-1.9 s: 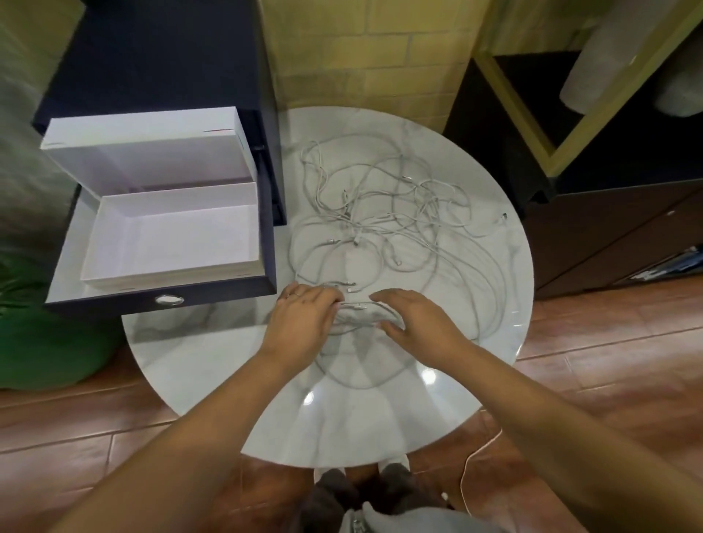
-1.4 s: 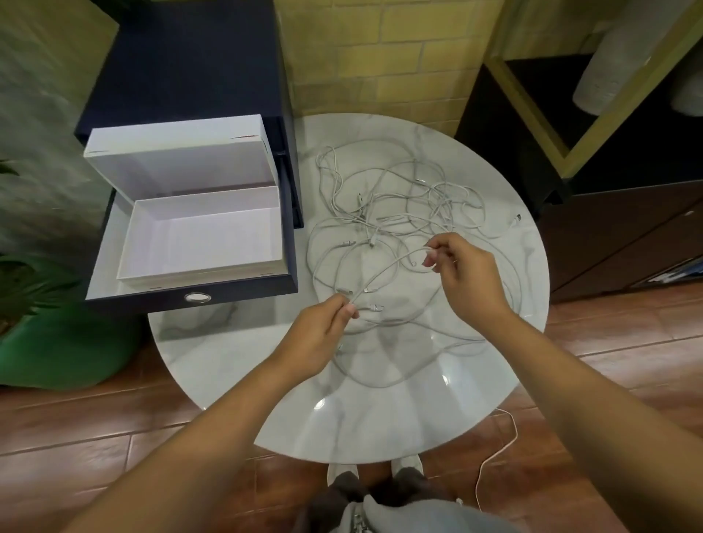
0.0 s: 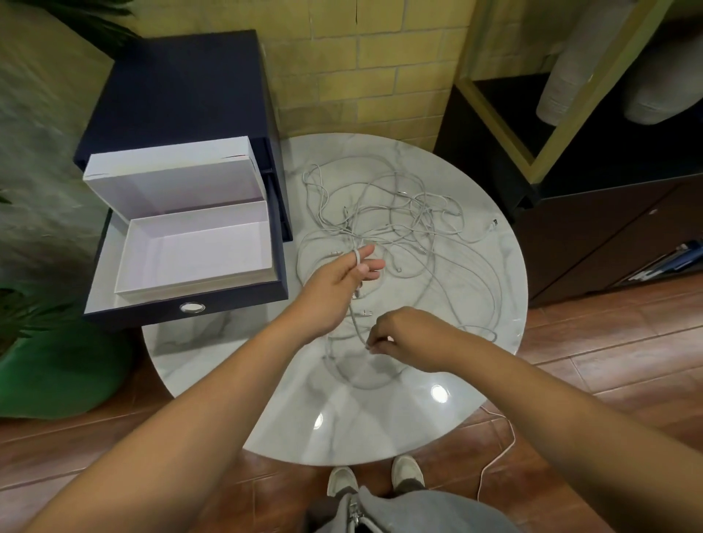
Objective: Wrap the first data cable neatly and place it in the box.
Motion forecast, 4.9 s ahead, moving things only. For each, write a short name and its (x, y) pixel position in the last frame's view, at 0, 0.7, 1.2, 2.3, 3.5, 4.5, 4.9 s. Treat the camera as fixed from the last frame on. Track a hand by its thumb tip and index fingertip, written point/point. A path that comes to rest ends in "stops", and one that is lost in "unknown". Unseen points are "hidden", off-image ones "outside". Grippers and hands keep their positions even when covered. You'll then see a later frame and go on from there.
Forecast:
white data cable: (357, 321) (384, 280) (387, 271) (385, 260) (389, 261) (389, 259) (380, 258)
left hand: (364, 263)/(373, 244) (374, 289)/(374, 287) (370, 281)/(382, 289) (367, 233)/(400, 248) (363, 273)/(344, 295) (376, 235)/(396, 279) (384, 245)/(390, 217)
right hand: (370, 344)/(366, 346) (394, 263)/(397, 267) (409, 260)/(415, 259) (399, 255)/(412, 278) (422, 238)/(427, 245) (421, 235)/(418, 244) (390, 277)/(389, 300)

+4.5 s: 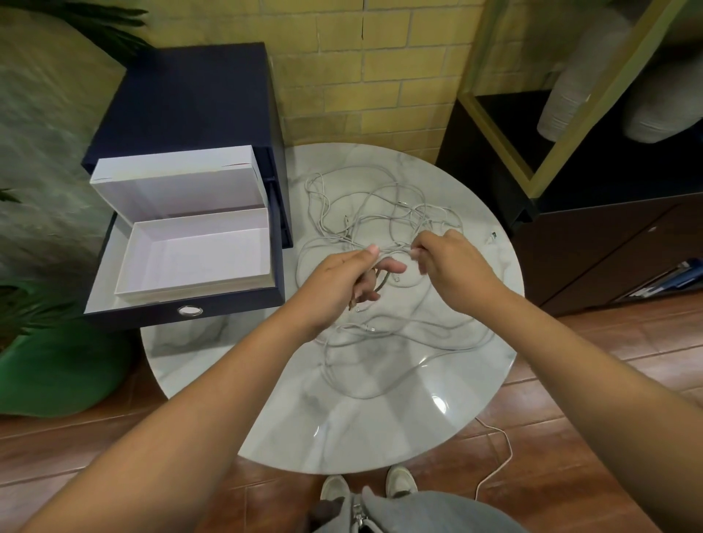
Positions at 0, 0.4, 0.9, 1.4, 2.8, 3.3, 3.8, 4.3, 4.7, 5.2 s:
white data cable: (384, 269) (376, 267) (368, 283) (380, 302) (370, 269) (384, 292) (393, 305) (391, 302) (388, 304) (392, 317)
left hand: (372, 246)/(390, 288) (380, 255)/(387, 228) (363, 301)/(378, 258) (382, 310)/(368, 320) (371, 252)/(374, 231) (388, 290)/(398, 284) (395, 303)/(400, 314) (383, 288)/(385, 283) (376, 286)/(381, 284) (389, 303)/(391, 303)
right hand: (417, 246)/(414, 254) (385, 286)/(384, 309) (402, 321)/(390, 323) (426, 289)/(425, 285) (389, 320)/(379, 312) (397, 298)/(397, 302) (404, 311)/(383, 278) (407, 279)/(394, 280) (393, 292)/(384, 277) (399, 282)/(385, 270)

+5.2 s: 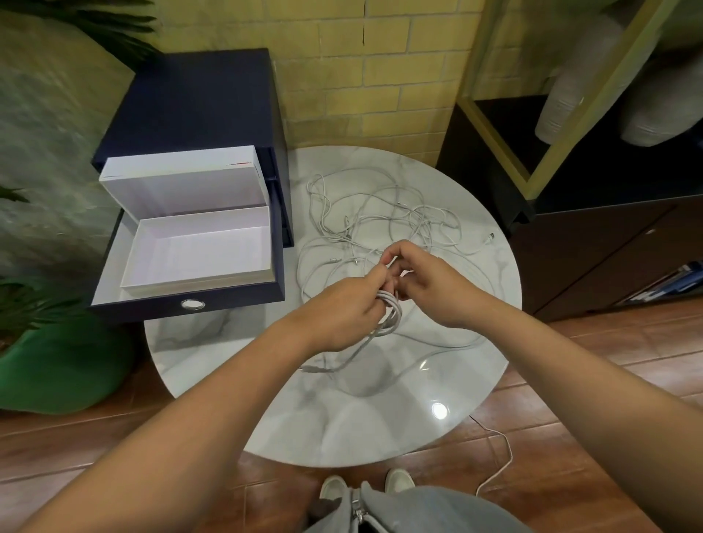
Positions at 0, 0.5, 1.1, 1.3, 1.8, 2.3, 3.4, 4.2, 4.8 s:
white data cable: (388, 311) (375, 309) (378, 302) (371, 296) (360, 301) (369, 287) (370, 296) stops
left hand: (385, 297)/(387, 297) (381, 287)/(372, 295) (379, 270)/(376, 284) (367, 264)/(364, 278) (363, 283)/(361, 283) (359, 249)/(365, 255) (384, 282)/(375, 273) (376, 269)/(365, 273) (378, 271)/(366, 274)
right hand: (396, 277)/(381, 266) (399, 290)/(389, 288) (388, 267)/(383, 260) (393, 287)/(392, 281) (408, 254)/(407, 261) (367, 306)/(375, 312) (380, 299)/(365, 275) (384, 288)/(380, 273) (401, 270)/(391, 269)

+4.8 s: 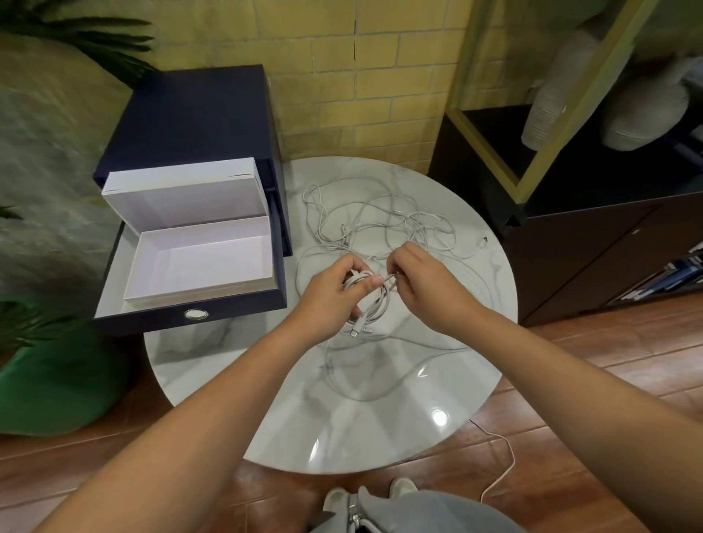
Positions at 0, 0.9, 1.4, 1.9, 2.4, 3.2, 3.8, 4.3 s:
white data cable: (371, 297) (363, 308) (356, 309) (361, 310) (370, 310) (359, 310) (354, 311) (354, 331)
left hand: (379, 275)/(367, 278) (362, 297)/(362, 294) (350, 297)/(345, 305) (356, 293)/(358, 307) (380, 338)/(376, 312) (358, 303)/(352, 301) (349, 296)/(361, 288) (361, 291)/(357, 318)
right hand: (401, 274)/(391, 273) (392, 269)/(386, 269) (391, 301)/(385, 294) (365, 313)/(371, 303) (386, 308)/(385, 300) (383, 332)/(365, 304) (364, 328)/(361, 328) (375, 332)/(369, 328)

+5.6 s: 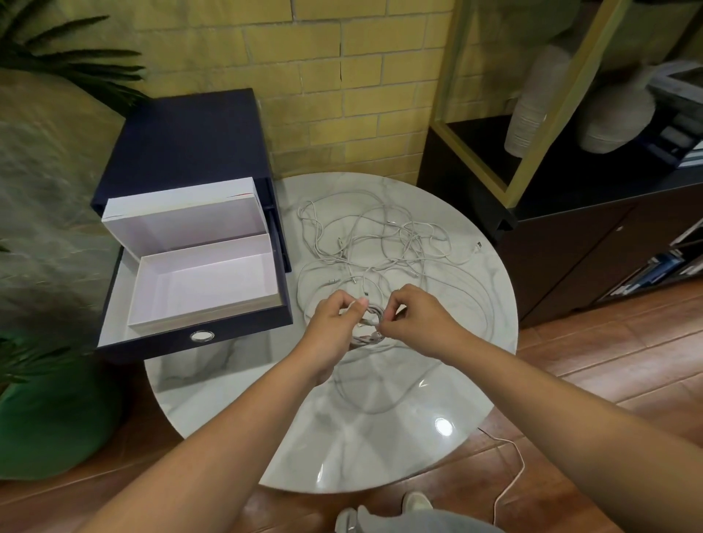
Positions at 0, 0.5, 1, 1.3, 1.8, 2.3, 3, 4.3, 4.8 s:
white data cable: (367, 326) (367, 322) (364, 318) (377, 306) (397, 287) (410, 274) (398, 256) (248, 266) (253, 267)
left hand: (368, 291)/(365, 312) (362, 292)/(363, 307) (361, 287)/(360, 304) (369, 281)/(370, 295) (387, 258)/(389, 277) (401, 248)/(399, 264) (378, 255)/(383, 262) (224, 276)/(238, 270) (240, 282)/(246, 271)
right hand: (378, 326)/(386, 321) (374, 323)/(379, 308) (360, 315)/(375, 302) (369, 309)/(379, 299) (403, 301)/(400, 285) (415, 290)/(410, 275) (396, 263)/(397, 261) (265, 278)/(263, 240) (258, 283)/(262, 236)

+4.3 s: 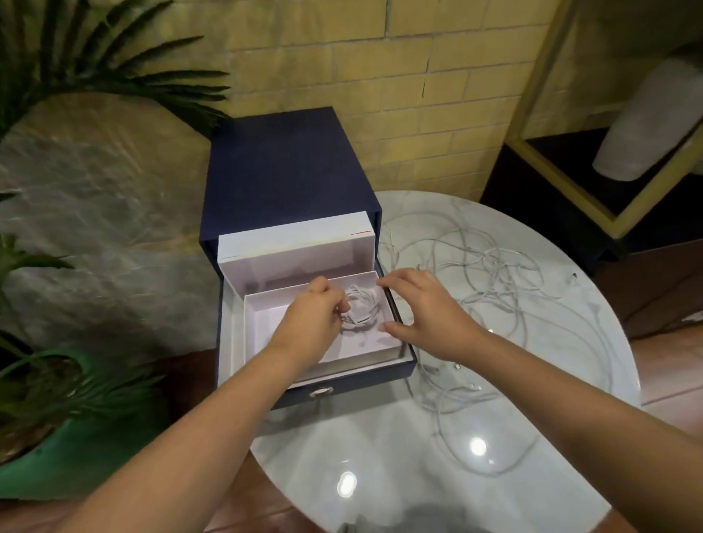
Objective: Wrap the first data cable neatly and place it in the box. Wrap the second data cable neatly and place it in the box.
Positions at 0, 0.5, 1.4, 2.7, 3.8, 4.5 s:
white data cable: (489, 404) (489, 404) (489, 404) (489, 404) (467, 353) (473, 308)
left hand: (331, 317)/(345, 311) (345, 324)/(351, 312) (348, 320)/(350, 307) (498, 339)/(504, 330) (512, 309)/(518, 304) (536, 280)/(536, 244)
right hand: (381, 324)/(376, 281) (377, 331)/(378, 277) (372, 324)/(376, 284) (511, 339)/(498, 320) (549, 341)/(544, 342) (558, 279)/(563, 269)

